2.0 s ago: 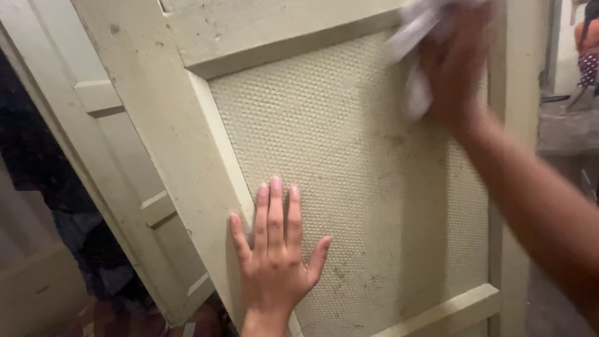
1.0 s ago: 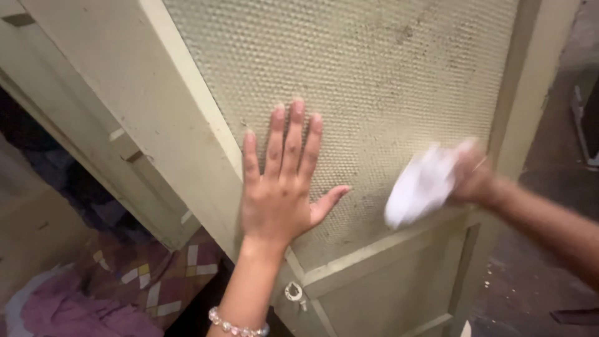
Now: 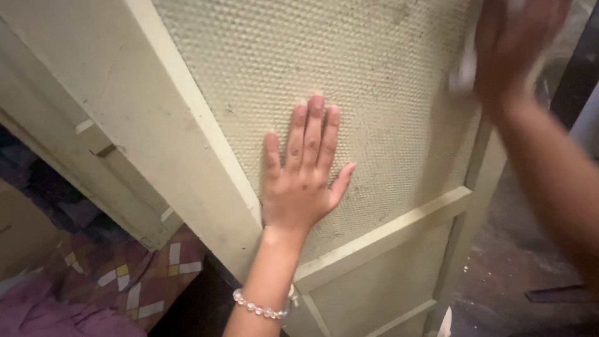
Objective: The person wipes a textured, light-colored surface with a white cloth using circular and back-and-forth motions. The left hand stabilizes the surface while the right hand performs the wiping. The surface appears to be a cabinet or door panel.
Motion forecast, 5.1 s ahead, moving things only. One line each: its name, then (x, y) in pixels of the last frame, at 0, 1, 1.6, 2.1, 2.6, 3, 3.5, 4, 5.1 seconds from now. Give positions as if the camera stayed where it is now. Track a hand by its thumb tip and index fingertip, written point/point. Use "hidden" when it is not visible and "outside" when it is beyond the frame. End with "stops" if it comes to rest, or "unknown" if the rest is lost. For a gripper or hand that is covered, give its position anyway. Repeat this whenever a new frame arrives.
white cloth: (231, 15) outside (383, 179) (153, 50) (284, 148) (338, 188) outside (297, 233) outside
left hand: (350, 160)/(331, 108) (353, 196)/(313, 140) (327, 157)/(291, 105) (332, 177)/(288, 131) (317, 166)/(287, 122) (317, 174)/(284, 125) (313, 174)/(256, 128) (285, 235)/(232, 200) unknown

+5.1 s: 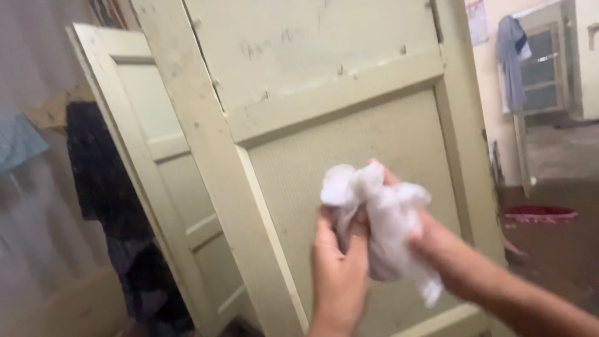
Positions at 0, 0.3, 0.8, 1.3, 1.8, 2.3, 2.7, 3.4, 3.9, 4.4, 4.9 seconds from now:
white cloth: (379, 215) (356, 64) outside outside outside (210, 22) (334, 7) (229, 88) (202, 86) outside (196, 12)
left hand: (363, 206)/(349, 181) (299, 113)/(282, 70) (205, 1)/outside outside outside (173, 4)/(128, 36) (175, 11)/(128, 39) (168, 28)/(157, 74) (170, 33)/(159, 77) (164, 25)/(157, 73) (162, 32)/(156, 75)
right hand: (395, 233)/(374, 168) (363, 87)/(342, 57) outside outside outside (218, 21)/outside (321, 14)/outside (214, 70)/(208, 68) (206, 72)/(196, 58) outside (218, 12)/outside

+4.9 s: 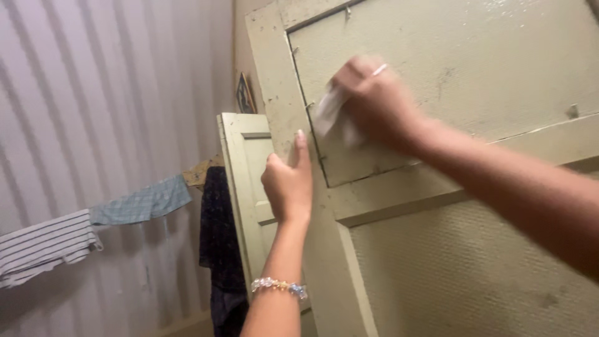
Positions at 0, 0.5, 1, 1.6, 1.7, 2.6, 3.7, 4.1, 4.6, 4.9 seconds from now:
white cloth: (332, 112) (296, 88) outside outside outside outside (258, 46) (274, 29) outside outside
left hand: (303, 134)/(291, 166) (303, 129)/(294, 159) (299, 123)/(256, 120) (338, 69)/(294, 41) (340, 67)/(298, 40) (346, 69)/(302, 40) (350, 83)/(337, 66) (344, 77)/(339, 60) (349, 79)/(338, 51) (346, 78)/(336, 51)
right hand: (352, 110)/(343, 90) (319, 84)/(313, 59) outside outside outside outside (269, 37)/(243, 38) (291, 35)/(267, 22) outside outside

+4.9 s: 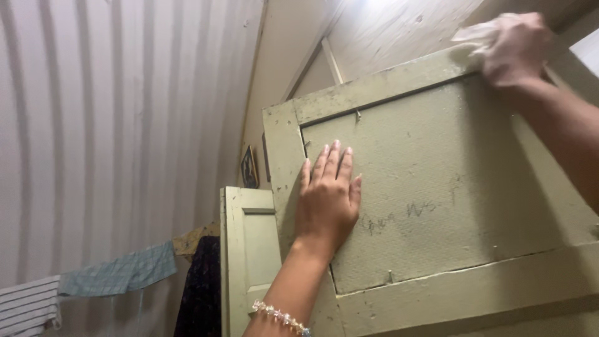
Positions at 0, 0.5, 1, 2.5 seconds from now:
white cloth: (479, 39) (276, 134) (440, 51) (348, 129)
left hand: (356, 177)/(347, 151) (347, 174)/(340, 148) (349, 176)/(339, 147) (340, 177)/(330, 153)
right hand: (483, 39)/(487, 37) (290, 132)/(265, 123) (447, 45)/(446, 44) (357, 117)/(351, 107)

